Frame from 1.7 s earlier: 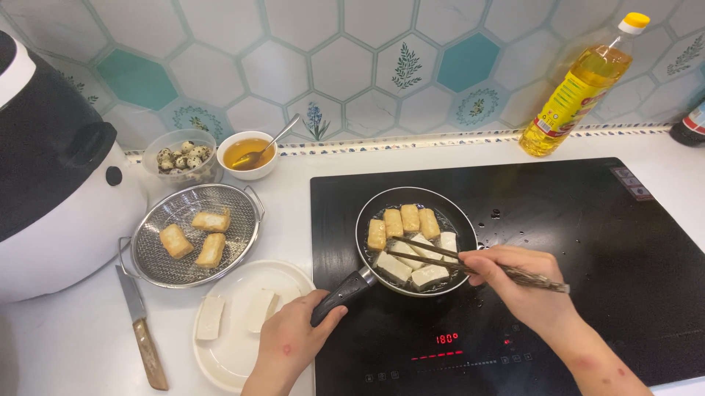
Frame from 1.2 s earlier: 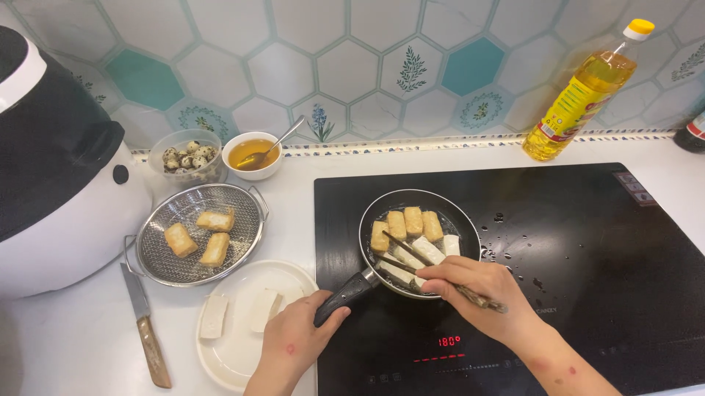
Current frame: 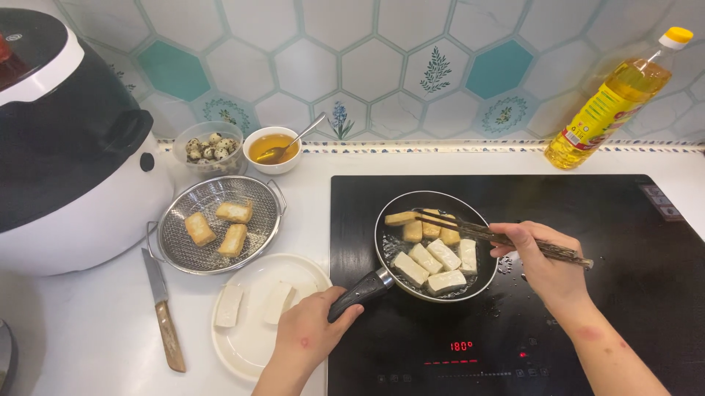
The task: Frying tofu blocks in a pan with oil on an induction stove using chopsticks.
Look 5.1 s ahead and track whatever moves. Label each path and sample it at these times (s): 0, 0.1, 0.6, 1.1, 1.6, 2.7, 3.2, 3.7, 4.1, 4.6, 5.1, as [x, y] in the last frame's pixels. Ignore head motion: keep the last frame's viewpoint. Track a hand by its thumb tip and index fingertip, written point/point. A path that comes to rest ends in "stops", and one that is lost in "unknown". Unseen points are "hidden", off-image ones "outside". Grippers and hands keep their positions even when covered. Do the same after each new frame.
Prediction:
dark wooden chopsticks: [501, 239] [498, 247] [454, 267] [504, 299] [499, 304] [503, 284] [525, 299] [532, 292] [531, 297] [529, 280] [560, 273]
right hand: [512, 226]/[496, 228] [505, 233]/[491, 233] [446, 282]/[443, 266] [496, 305]/[482, 283] [485, 306]/[479, 290] [515, 274]/[499, 271] [525, 290]/[514, 286] [525, 293]/[524, 277] [519, 297]/[519, 287] [528, 278]/[524, 273] [564, 259]/[544, 258]

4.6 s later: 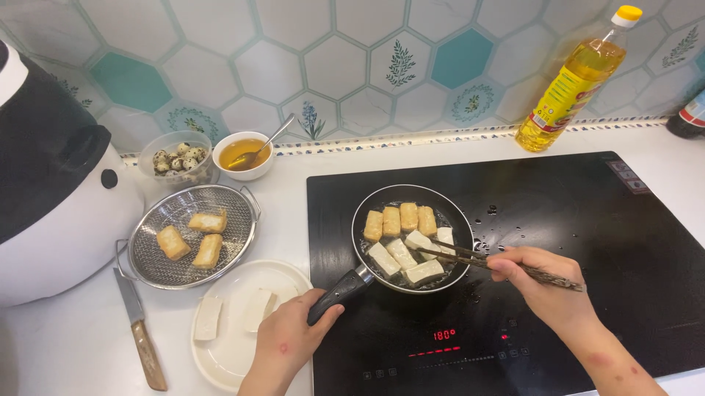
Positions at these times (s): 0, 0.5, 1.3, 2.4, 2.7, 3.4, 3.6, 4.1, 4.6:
dark wooden chopsticks: [499, 266] [527, 257] [518, 228] [516, 235] [513, 238] [524, 241] [516, 238] [509, 259] [501, 267]
right hand: [498, 265]/[495, 260] [530, 243]/[512, 243] [522, 218]/[516, 224] [518, 222]/[513, 229] [513, 227]/[508, 232] [522, 231]/[518, 238] [525, 226]/[510, 232] [508, 256]/[497, 253] [493, 264]/[488, 261]

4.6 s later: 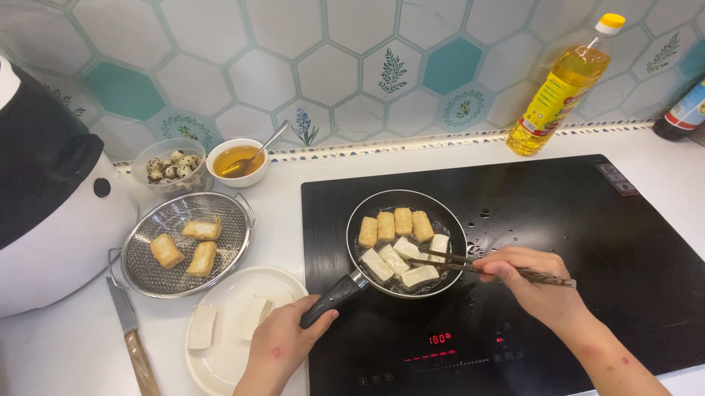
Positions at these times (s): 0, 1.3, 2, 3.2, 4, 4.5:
dark wooden chopsticks: [493, 270] [515, 261] [529, 224] [499, 254] [534, 245] [515, 249]
right hand: [486, 267]/[481, 264] [504, 264]/[491, 253] [531, 208]/[517, 216] [499, 242]/[488, 242] [591, 229]/[542, 243] [531, 226]/[510, 239]

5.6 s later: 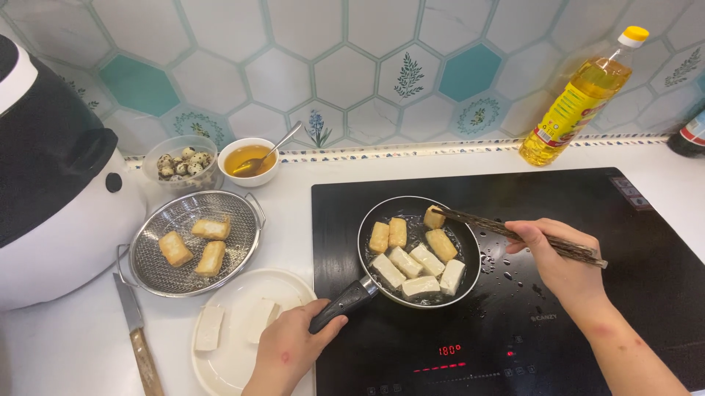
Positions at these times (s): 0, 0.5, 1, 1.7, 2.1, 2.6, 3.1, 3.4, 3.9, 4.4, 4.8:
dark wooden chopsticks: [520, 235] [491, 255] [470, 248] [453, 220] [470, 198] [516, 201] [479, 190] [311, 189] [386, 176] [475, 263] [466, 258]
golden fried tofu block: [434, 217] [423, 226] [417, 223] [416, 227] [424, 230] [422, 217] [388, 203] [227, 216] [212, 242] stops
left hand: [344, 321]/[331, 307] [343, 323]/[331, 312] [342, 322]/[330, 306] [343, 323]/[330, 307] [342, 325]/[331, 308] [342, 324]/[331, 313] [348, 324]/[336, 315] [311, 300]/[301, 298] [313, 304]/[306, 306] [355, 319]/[339, 303] [352, 321]/[339, 302]
right hand: [518, 227]/[510, 225] [479, 262]/[473, 247] [456, 270]/[451, 249] [438, 239]/[427, 222] [457, 185]/[453, 194] [554, 162]/[525, 186] [537, 152]/[500, 183] [328, 152]/[312, 184] [397, 150]/[382, 168] [479, 253]/[472, 251] [467, 253]/[461, 247]

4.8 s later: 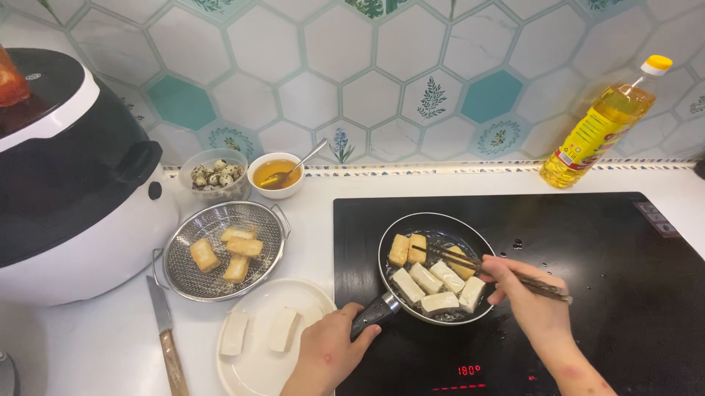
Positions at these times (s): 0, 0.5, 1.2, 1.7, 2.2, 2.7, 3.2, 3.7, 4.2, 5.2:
dark wooden chopsticks: [492, 272] [495, 278] [498, 247] [501, 225] [536, 235] [496, 205] [269, 230] [506, 229] [470, 266] [476, 261]
golden fried tofu block: [399, 250] [399, 250] [399, 250] [399, 250] [399, 250] [399, 250] [399, 250] [399, 250] [407, 242] [428, 239]
golden fried tofu block: [418, 249] [432, 245] [439, 242] [427, 238] [440, 236] [422, 216] [227, 266] [220, 265] [220, 265] [214, 266]
left hand: [376, 328]/[363, 309] [377, 328]/[362, 313] [377, 329]/[363, 315] [378, 329]/[362, 316] [379, 329]/[363, 316] [381, 328]/[363, 315] [380, 330]/[362, 320] [374, 338]/[360, 330] [378, 332]/[362, 326] [197, 281]/[205, 282]
right hand: [493, 267]/[487, 261] [489, 275]/[487, 261] [484, 253]/[476, 245] [522, 203]/[503, 218] [576, 213]/[540, 230] [562, 182]/[529, 202] [268, 208]/[267, 224] [506, 223]/[499, 219] [468, 260]/[465, 250] [475, 251]/[471, 248]

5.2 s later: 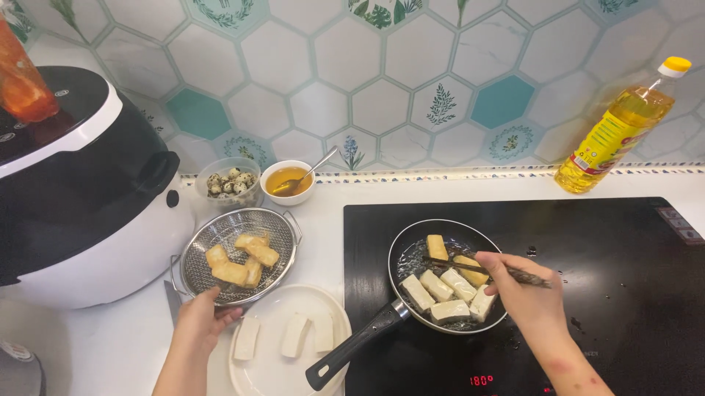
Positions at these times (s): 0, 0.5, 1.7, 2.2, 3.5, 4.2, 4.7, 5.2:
dark wooden chopsticks: [487, 271] [537, 272] [686, 209] [677, 246] [568, 298] [580, 297] [640, 219] [651, 233]
metal mesh strainer basket: [238, 256] [243, 257] [495, 201] [513, 196] [527, 198] stops
golden fried tofu block: [437, 247] [448, 249] [502, 217] [517, 209] [528, 210] stops
golden fried tofu block: [230, 272] [233, 273] [478, 217] [496, 207] [506, 207] stops
golden fried tofu block: [262, 253] [267, 256] [489, 184] [510, 182] [525, 186] stops
golden fried tofu block: [470, 270] [470, 270] [470, 270] [470, 270] [476, 267] [476, 269] [553, 184] [548, 206]
left hand: [214, 286]/[222, 288] [215, 294]/[215, 291] [437, 201]/[441, 197] [465, 189]/[466, 187] [362, 326]/[359, 303] [377, 346]/[366, 319] unknown
right hand: [486, 260]/[482, 257] [567, 250]/[540, 262] outside/[692, 203] outside/[690, 246] [589, 283]/[566, 293] [631, 276]/[589, 293] [677, 200]/[643, 214] [672, 215]/[650, 227]

